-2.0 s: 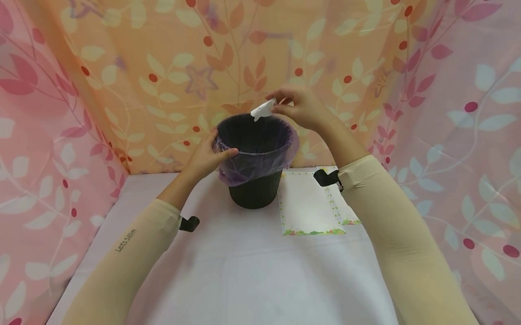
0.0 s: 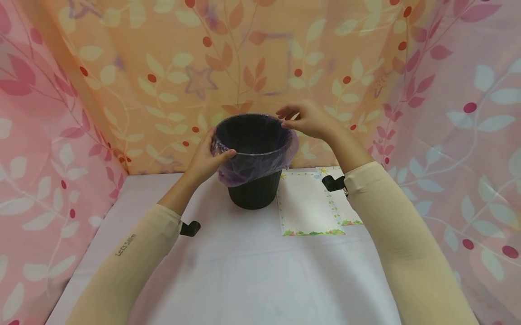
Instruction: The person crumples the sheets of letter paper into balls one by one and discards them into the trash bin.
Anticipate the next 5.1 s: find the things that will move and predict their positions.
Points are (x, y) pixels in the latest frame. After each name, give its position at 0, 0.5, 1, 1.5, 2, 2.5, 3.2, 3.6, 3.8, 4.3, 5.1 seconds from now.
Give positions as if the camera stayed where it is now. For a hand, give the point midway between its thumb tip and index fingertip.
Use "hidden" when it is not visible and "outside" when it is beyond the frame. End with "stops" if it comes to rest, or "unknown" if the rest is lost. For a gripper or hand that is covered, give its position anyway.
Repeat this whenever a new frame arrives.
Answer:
white letter paper with colorful border: (308, 204) (308, 204) (308, 204) (308, 204) (308, 204) (308, 204) (308, 204) (309, 203) (310, 205) (308, 213) (309, 220)
left hand: (223, 138) (219, 142) (226, 162) (252, 188) (281, 210) (288, 210) (287, 216) (288, 222) (288, 223) (286, 232) (284, 239)
right hand: (278, 120) (287, 131) (299, 143) (307, 155) (313, 166) (311, 172) (314, 173) (313, 178) (313, 179) (315, 187) (319, 195)

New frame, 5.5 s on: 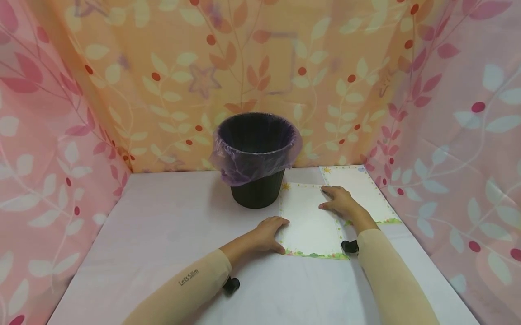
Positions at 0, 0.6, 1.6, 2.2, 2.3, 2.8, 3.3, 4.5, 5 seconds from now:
white letter paper with colorful border: (312, 219) (312, 218) (312, 217) (316, 212) (317, 212) (326, 211) (334, 206) (286, 197) (261, 196)
right hand: (320, 197) (319, 195) (334, 193) (344, 192) (346, 193) (359, 196) (370, 195) (325, 181) (297, 187)

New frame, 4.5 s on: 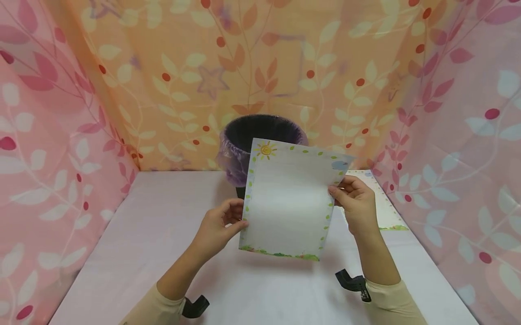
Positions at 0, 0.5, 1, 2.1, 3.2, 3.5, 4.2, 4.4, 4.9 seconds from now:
white letter paper with colorful border: (291, 200) (266, 198) (264, 226) (244, 216) (244, 236) (242, 237) (259, 184) (258, 183) (262, 207)
left hand: (247, 216) (228, 198) (221, 188) (228, 198) (256, 218) (240, 199) (234, 202) (248, 207) (259, 217)
right hand: (330, 184) (302, 190) (275, 208) (267, 219) (255, 224) (266, 221) (286, 210) (278, 215) (265, 233)

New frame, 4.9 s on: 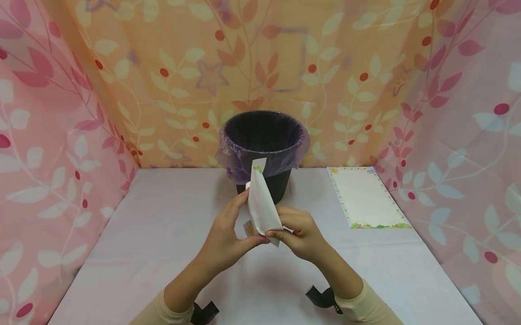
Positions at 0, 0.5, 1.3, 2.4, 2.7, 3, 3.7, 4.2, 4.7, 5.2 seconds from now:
white letter paper with colorful border: (262, 206) (259, 207) (261, 224) (253, 220) (260, 222) (267, 219) (260, 229) (262, 223) (269, 232) (268, 232)
left hand: (258, 216) (253, 222) (264, 232) (254, 225) (255, 220) (259, 219) (251, 223) (257, 221) (261, 228) (266, 230)
right hand: (264, 234) (266, 222) (269, 221) (254, 223) (261, 224) (264, 223) (271, 235) (268, 221) (273, 221) (266, 225)

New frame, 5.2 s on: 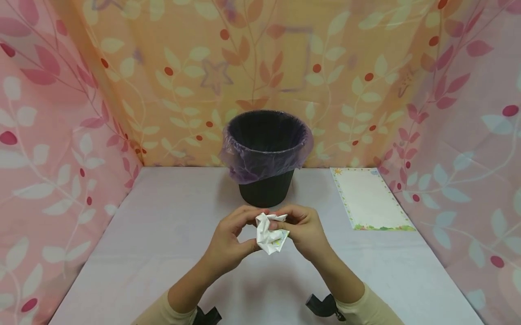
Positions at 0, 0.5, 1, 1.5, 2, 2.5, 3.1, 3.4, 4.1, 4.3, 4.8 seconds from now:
white letter paper with colorful border: (270, 232) (266, 225) (257, 222) (260, 218) (256, 218) (265, 217) (266, 220) (264, 218) (270, 224) (266, 223) (261, 220)
left hand: (269, 230) (264, 225) (262, 221) (256, 215) (257, 218) (255, 220) (260, 224) (264, 224) (269, 231) (265, 230) (261, 223)
right hand: (269, 225) (270, 216) (258, 227) (261, 224) (260, 226) (262, 218) (265, 229) (268, 226) (267, 232) (268, 233) (264, 222)

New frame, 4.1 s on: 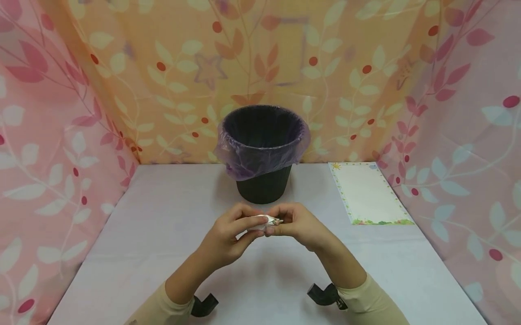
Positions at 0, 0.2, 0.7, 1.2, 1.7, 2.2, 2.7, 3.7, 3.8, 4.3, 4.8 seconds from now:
white letter paper with colorful border: (266, 222) (262, 222) (257, 218) (261, 218) (259, 223) (259, 211) (254, 213) (257, 217) (258, 216) (258, 210) (260, 204)
left hand: (265, 230) (261, 228) (257, 221) (260, 221) (254, 226) (253, 215) (249, 213) (251, 217) (251, 216) (248, 210) (238, 188)
right hand: (263, 230) (264, 231) (260, 220) (261, 225) (255, 229) (260, 216) (258, 221) (257, 221) (257, 219) (261, 214) (264, 210)

